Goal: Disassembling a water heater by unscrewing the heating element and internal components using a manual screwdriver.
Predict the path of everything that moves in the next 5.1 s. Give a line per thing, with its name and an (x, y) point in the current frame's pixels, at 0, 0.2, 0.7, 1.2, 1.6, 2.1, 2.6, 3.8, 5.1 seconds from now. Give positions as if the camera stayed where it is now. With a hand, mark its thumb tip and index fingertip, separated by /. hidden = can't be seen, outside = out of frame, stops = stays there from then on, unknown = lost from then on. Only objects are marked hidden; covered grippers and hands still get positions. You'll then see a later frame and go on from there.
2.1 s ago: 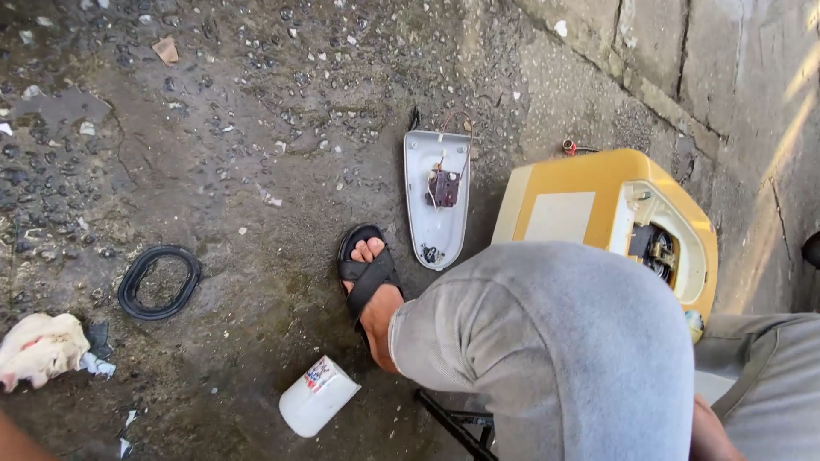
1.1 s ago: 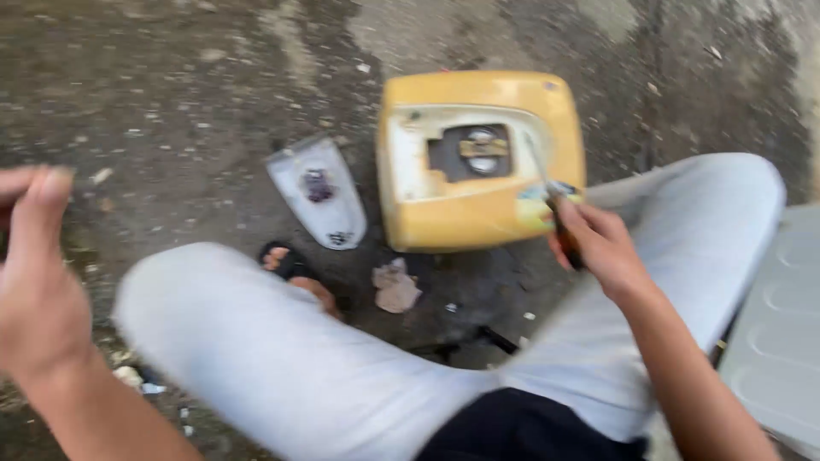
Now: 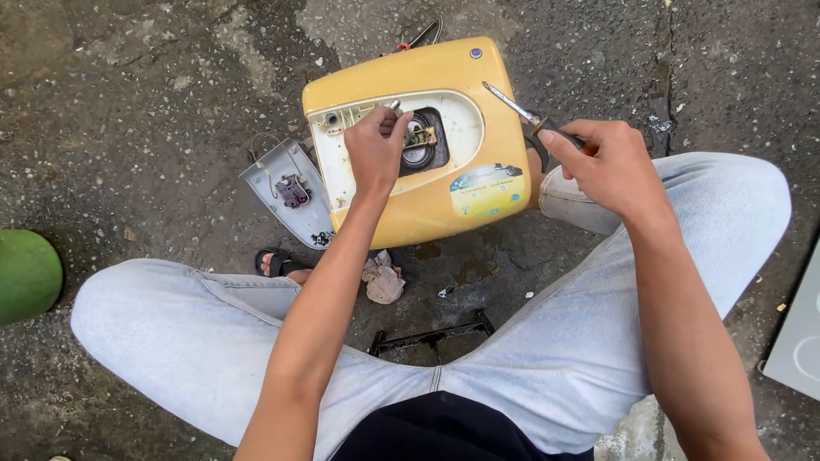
screwdriver with black and orange handle: (536, 123) (530, 124) (529, 127) (493, 126) (513, 61) (454, 42) (415, 70) (372, 80) (450, 105)
metal socket wrench: (392, 109) (397, 106) (412, 114) (419, 120) (430, 116) (427, 114) (420, 123) (407, 127) (425, 136)
left hand: (407, 114)/(400, 116) (411, 116)/(405, 117) (416, 123)/(415, 119) (426, 126)/(426, 120) (434, 125)/(432, 119) (434, 124)/(431, 117) (428, 129)/(426, 125) (339, 162)/(320, 160) (407, 163)/(392, 145)
right hand: (549, 136)/(551, 140) (544, 136)/(545, 140) (536, 137)/(539, 142) (516, 141)/(529, 124) outside/(532, 4) outside (393, 64)/(409, 55) (367, 97)/(354, 60) (413, 91)/(411, 71)

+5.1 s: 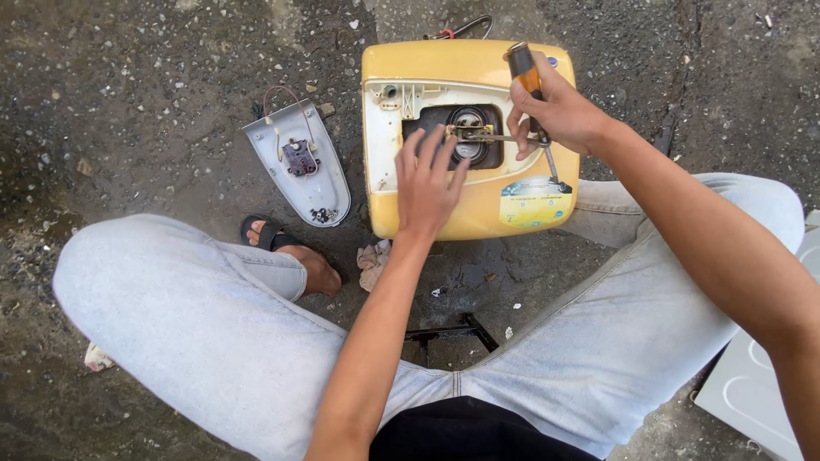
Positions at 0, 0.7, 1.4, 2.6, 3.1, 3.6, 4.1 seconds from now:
screwdriver with black and orange handle: (537, 113) (536, 103) (529, 92) (543, 91) stops
metal socket wrench: (500, 137) (514, 128) (515, 128) (487, 127) stops
left hand: (465, 160)/(451, 137) (499, 134)/(501, 133) (500, 128)/(502, 129) (394, 187)/(381, 170) (375, 180)/(370, 154) (379, 176)/(373, 147) (379, 174)/(368, 146)
right hand: (507, 89)/(501, 67) (526, 59)/(512, 46) (499, 76)/(524, 72) (536, 66)/(536, 91) (527, 68)/(539, 95) (522, 72)/(539, 100) (526, 67)/(533, 94)

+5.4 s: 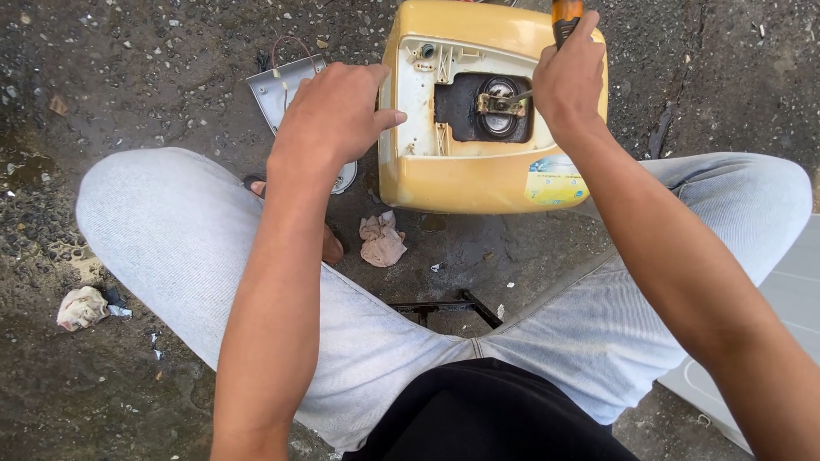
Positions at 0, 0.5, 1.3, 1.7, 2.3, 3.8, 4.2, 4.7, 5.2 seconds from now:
screwdriver with black and orange handle: (565, 38) (554, 45) (536, 55) (535, 81) (563, 58) (580, 68) (586, 78) (595, 79) (580, 76)
left hand: (397, 119)/(377, 102) (401, 124)/(390, 99) (427, 130)/(414, 95) (412, 125)/(401, 100) (413, 123)/(402, 88) (413, 124)/(400, 88) (411, 130)/(399, 93) (430, 132)/(407, 131) (425, 143)/(417, 110)
right hand: (561, 49)/(578, 29) (554, 53)/(566, 30) (519, 79)/(538, 53) (527, 110)/(538, 80) (544, 68)/(566, 57) (566, 64)/(568, 77) (571, 70)/(573, 83) (577, 83)/(587, 81) (564, 73)/(568, 80)

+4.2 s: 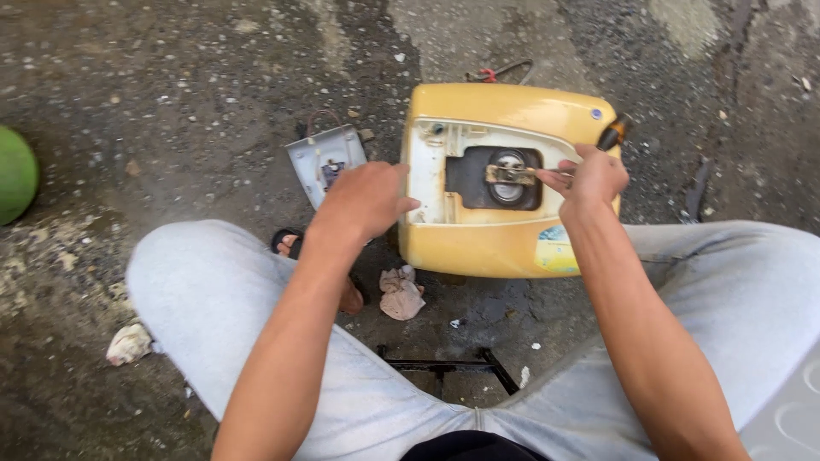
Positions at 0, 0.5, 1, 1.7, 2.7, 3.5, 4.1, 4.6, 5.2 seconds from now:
screwdriver with black and orange handle: (600, 150) (603, 155) (593, 148) (591, 153) (587, 148) (572, 128) (569, 130) (569, 131) (550, 128)
metal socket wrench: (543, 173) (534, 173) (528, 168) (527, 172) (524, 170) (545, 161) (529, 169) stops
left hand: (416, 207)/(409, 171) (437, 206)/(415, 205) (431, 217)/(427, 185) (430, 215)/(426, 180) (432, 216)/(428, 184) (534, 176)/(542, 167) (529, 172)/(522, 181) (443, 106)/(449, 94) (406, 134)/(414, 110)
right hand: (583, 143)/(587, 153) (585, 158)/(596, 156) (576, 145)/(581, 151) (575, 142)/(579, 153) (570, 152)/(580, 150) (582, 118)/(557, 151) (559, 127)/(566, 143) (557, 130)/(576, 137) (545, 143)/(559, 134)

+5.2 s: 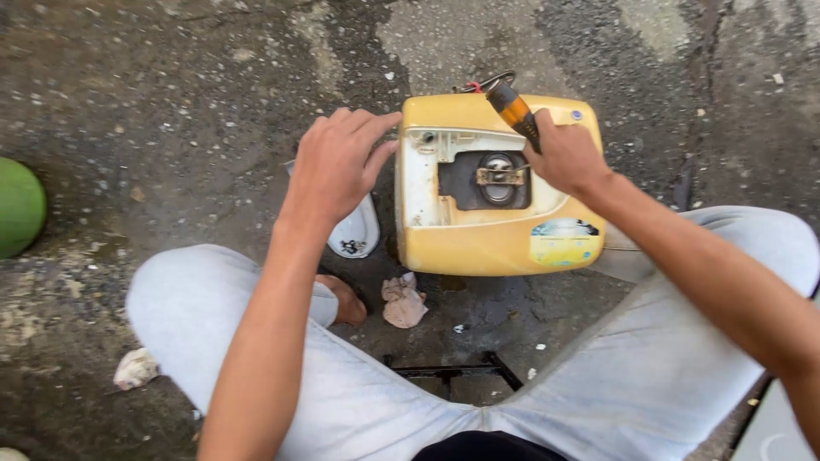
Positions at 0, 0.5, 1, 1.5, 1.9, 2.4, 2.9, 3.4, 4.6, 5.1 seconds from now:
screwdriver with black and orange handle: (529, 131) (514, 143) (562, 126) (572, 161) (570, 162) (569, 148) (560, 139) (546, 122) (577, 142) (571, 151)
left hand: (391, 139)/(397, 116) (358, 118)/(363, 101) (358, 123)/(355, 102) (361, 128)/(361, 102) (361, 132)/(359, 102) (367, 128)/(348, 72) (370, 132)/(350, 66) (364, 134)/(352, 76) (357, 156)/(348, 102) (355, 171)/(344, 115)
right hand: (525, 145)/(537, 136) (518, 158)/(528, 143) (541, 106)/(536, 141) (568, 144)/(549, 162) (569, 145)/(550, 164) (565, 134)/(551, 156) (550, 126)/(544, 148) (535, 127)/(553, 128) (571, 123)/(558, 148) (570, 132)/(552, 153)

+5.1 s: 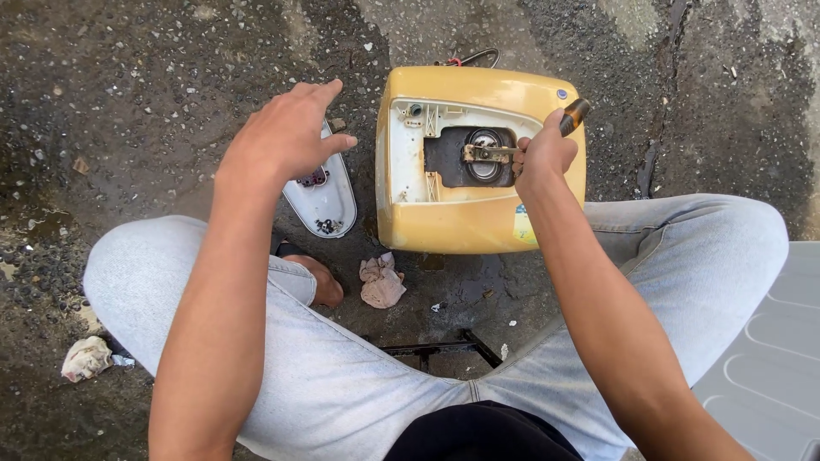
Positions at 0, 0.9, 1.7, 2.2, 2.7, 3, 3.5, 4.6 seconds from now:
screwdriver with black and orange handle: (561, 131) (562, 119) (560, 129) (538, 112) (533, 115) (515, 126) (553, 103) (559, 135)
left hand: (349, 141)/(336, 81) (351, 147)/(333, 82) (350, 151)/(341, 101) (354, 152)/(341, 98) (353, 152)/(340, 101) (352, 151)/(343, 105) stops
right hand: (562, 112)/(542, 132) (559, 104)/(550, 122) (557, 118)/(549, 134) (525, 102)/(526, 117) (522, 119)/(536, 115) (508, 137)/(528, 124) (530, 98)/(537, 112) (549, 120)/(543, 137)

